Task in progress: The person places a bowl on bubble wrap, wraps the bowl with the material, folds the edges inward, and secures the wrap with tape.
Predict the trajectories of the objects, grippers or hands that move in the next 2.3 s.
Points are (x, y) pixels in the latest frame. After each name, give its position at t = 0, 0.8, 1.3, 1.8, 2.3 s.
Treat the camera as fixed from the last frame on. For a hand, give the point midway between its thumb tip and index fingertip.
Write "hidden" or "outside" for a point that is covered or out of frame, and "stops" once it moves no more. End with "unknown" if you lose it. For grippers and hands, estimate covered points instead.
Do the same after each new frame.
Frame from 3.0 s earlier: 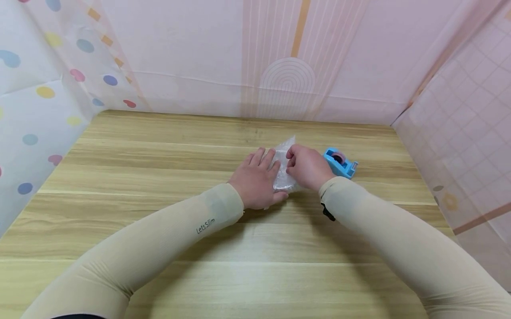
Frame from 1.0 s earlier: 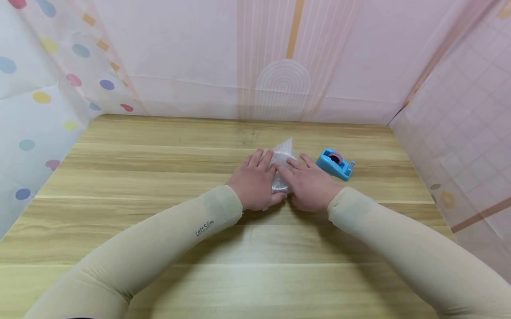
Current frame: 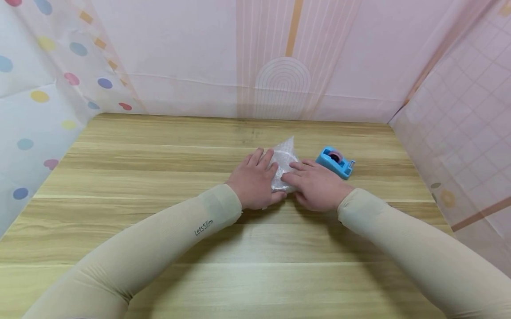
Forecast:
right hand: (275, 187) (275, 188) (277, 186) (282, 180) (282, 180)

